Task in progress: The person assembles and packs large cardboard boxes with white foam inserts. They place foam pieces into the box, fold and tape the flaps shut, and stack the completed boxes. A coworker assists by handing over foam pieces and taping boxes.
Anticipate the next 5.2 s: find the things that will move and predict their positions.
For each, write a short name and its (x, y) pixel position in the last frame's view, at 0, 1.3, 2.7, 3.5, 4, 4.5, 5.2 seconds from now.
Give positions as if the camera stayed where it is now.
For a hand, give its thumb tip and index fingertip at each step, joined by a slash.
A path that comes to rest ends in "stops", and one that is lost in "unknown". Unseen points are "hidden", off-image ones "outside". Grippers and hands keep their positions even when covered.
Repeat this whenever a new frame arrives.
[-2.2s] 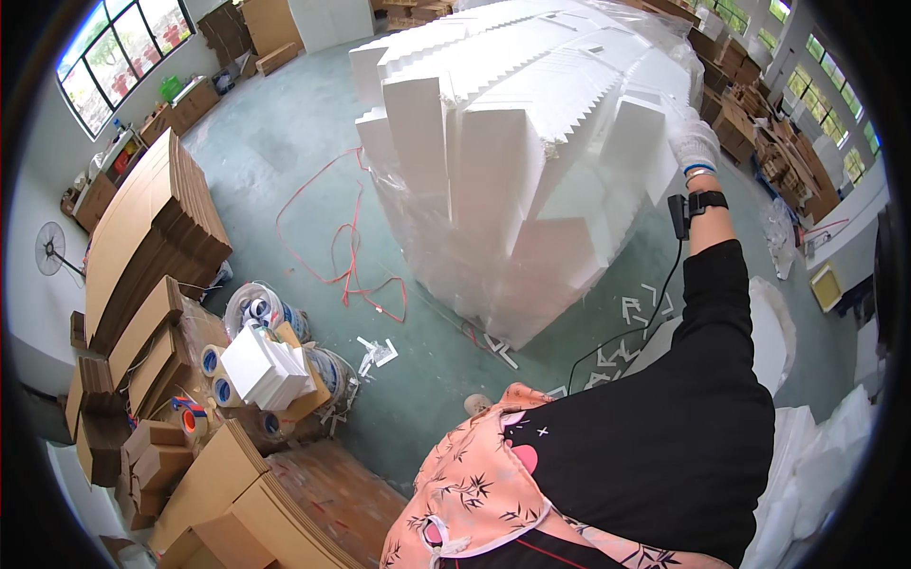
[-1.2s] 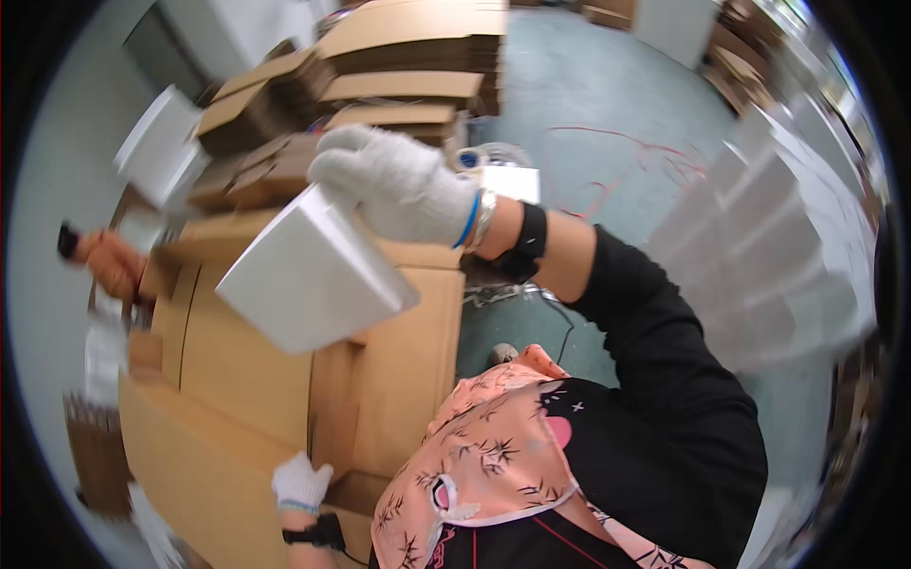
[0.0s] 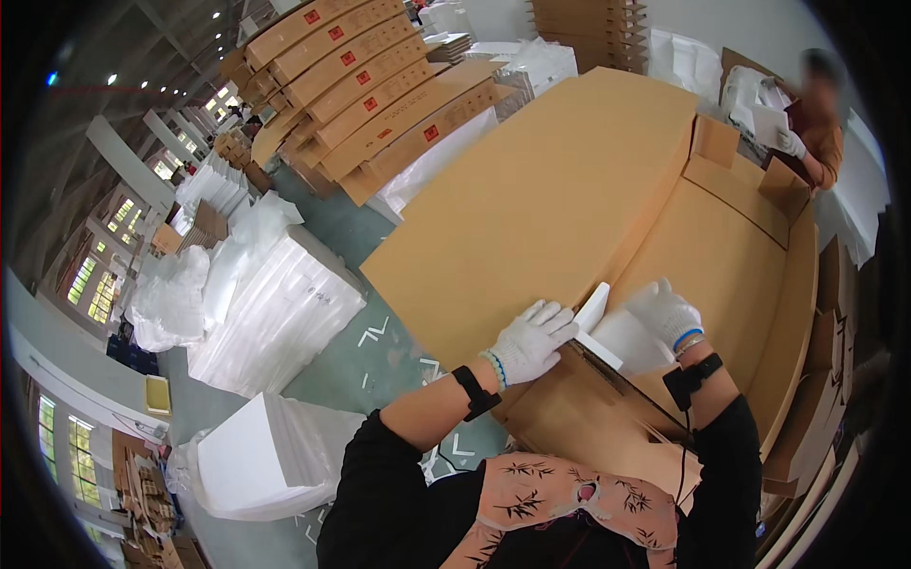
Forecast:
white foam corner piece: (632, 339) (759, 445) stops
flat white foam block: outside outside (732, 391) (698, 399) stops
left hand: (557, 356)/(573, 328) (550, 329)/(556, 314) (558, 330)/(570, 309) (557, 368)/(581, 347) (605, 466)/(623, 447) (595, 470)/(620, 428) (590, 470)/(615, 427)
right hand: (636, 306)/(657, 290) outside (754, 449)/(765, 430) (654, 520)/(669, 508) outside outside (746, 561)/(736, 562)

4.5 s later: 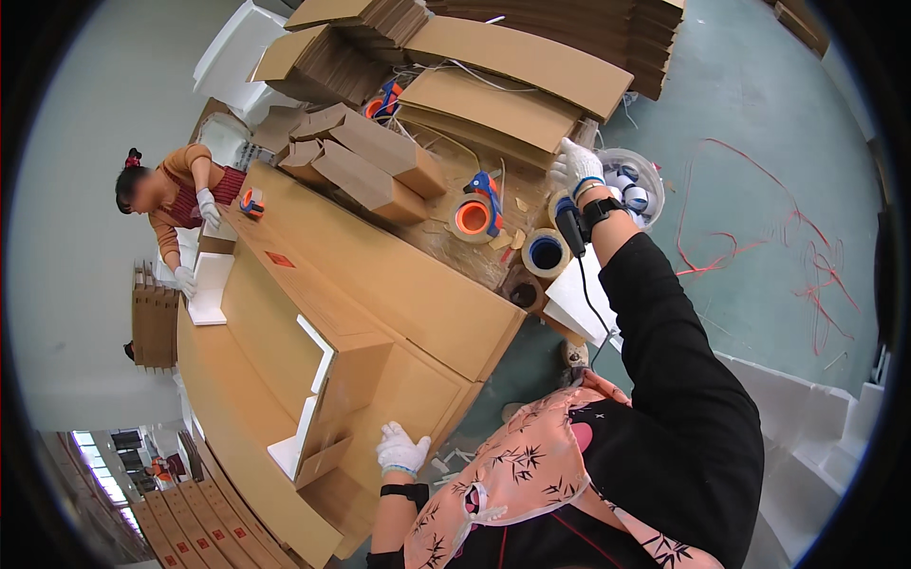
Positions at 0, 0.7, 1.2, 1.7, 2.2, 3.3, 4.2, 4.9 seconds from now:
long flat cardboard strip: (522, 58) (522, 58) (522, 58) (515, 52) (499, 45) (313, 434) hidden hidden
left hand: (427, 440)/(389, 424) (430, 442)/(391, 427) (430, 445)/(391, 430) (432, 435)/(393, 421) (438, 433)/(401, 422) (414, 467)/(407, 450) (625, 407)/(610, 387) (779, 181)/(762, 174)
right hand: (563, 136)/(561, 147) (558, 160)/(566, 169) (610, 126)/(632, 111) (617, 106)/(613, 96) (658, 97)/(654, 80) (405, 412)/(371, 407) (755, 293)/(748, 284) (806, 233)/(800, 232)

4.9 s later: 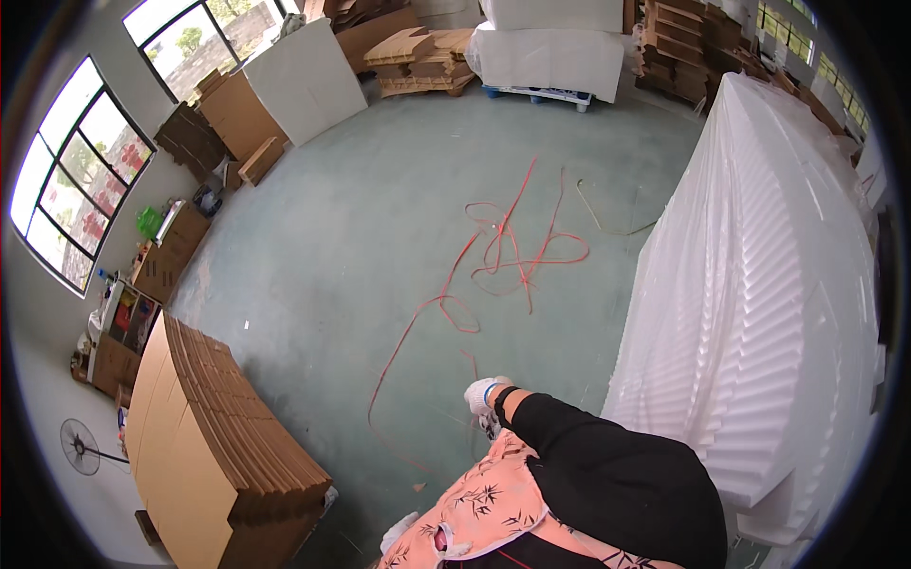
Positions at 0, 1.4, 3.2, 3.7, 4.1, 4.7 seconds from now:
left hand: (429, 512)/(419, 508) (522, 126)/(517, 132) (671, 55)/(668, 57) (684, 59)/(682, 61) (699, 72)/(696, 74) (762, 103)/(759, 105)
right hand: (477, 406)/(475, 404) (632, 203)/(634, 212) (711, 17)/(709, 14) (726, 63)/(728, 64) (751, 97)/(751, 101) (786, 143)/(787, 150)

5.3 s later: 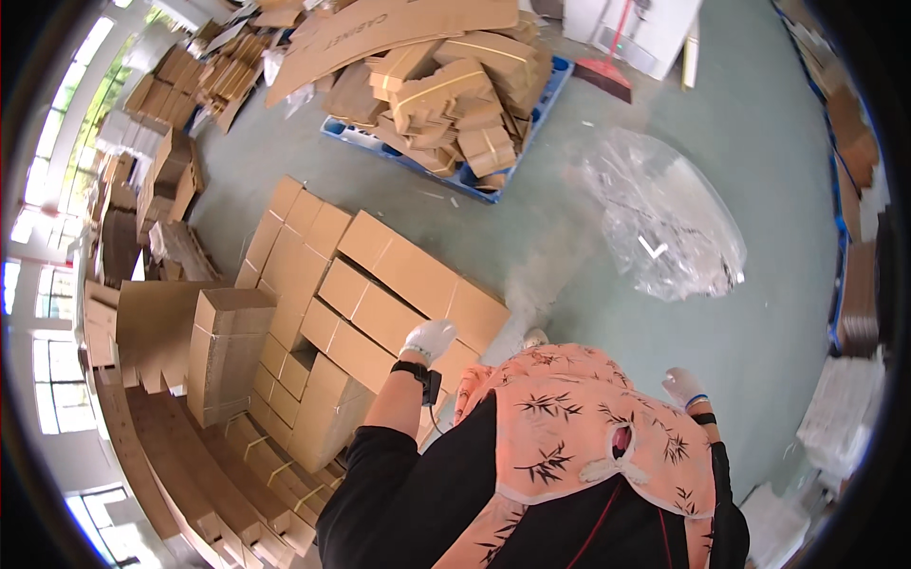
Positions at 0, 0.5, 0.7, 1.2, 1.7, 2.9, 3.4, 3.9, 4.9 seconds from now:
left hand: (454, 333)/(451, 330) (476, 374)/(475, 382) (473, 383)/(476, 390) (391, 327)/(398, 324) (351, 246)/(360, 256) (184, 170)/(187, 175) (188, 208)/(192, 213) (167, 188)/(170, 191) (166, 170)/(171, 172)
right hand: (664, 382)/(668, 374) (584, 177)/(584, 175) (507, 153)/(507, 153) (319, 183)/(322, 185) (291, 140)/(294, 142) (252, 99)/(256, 99) (176, 146)/(178, 147) (174, 159)/(178, 158) (187, 145)/(192, 145)

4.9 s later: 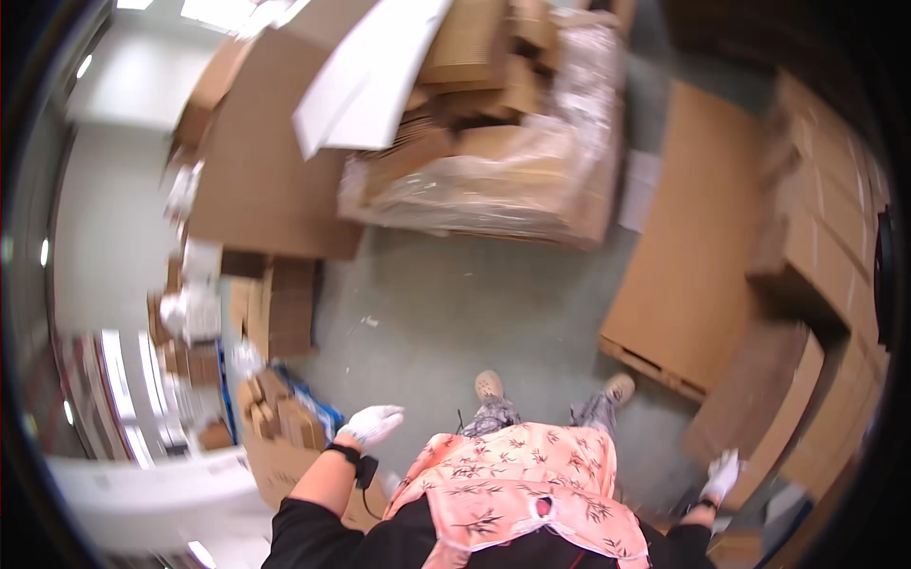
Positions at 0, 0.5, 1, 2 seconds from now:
strapped bundle of cardboard strips: (754, 405) (665, 357) (365, 293) (305, 296)
left hand: (400, 418)/(399, 410) (366, 464)/(371, 460) (318, 445)/(324, 445) (235, 274)/(239, 275)
right hand: (736, 455)/(731, 450) (711, 354)/(713, 363) (379, 270)/(395, 281) (312, 304)/(316, 311)

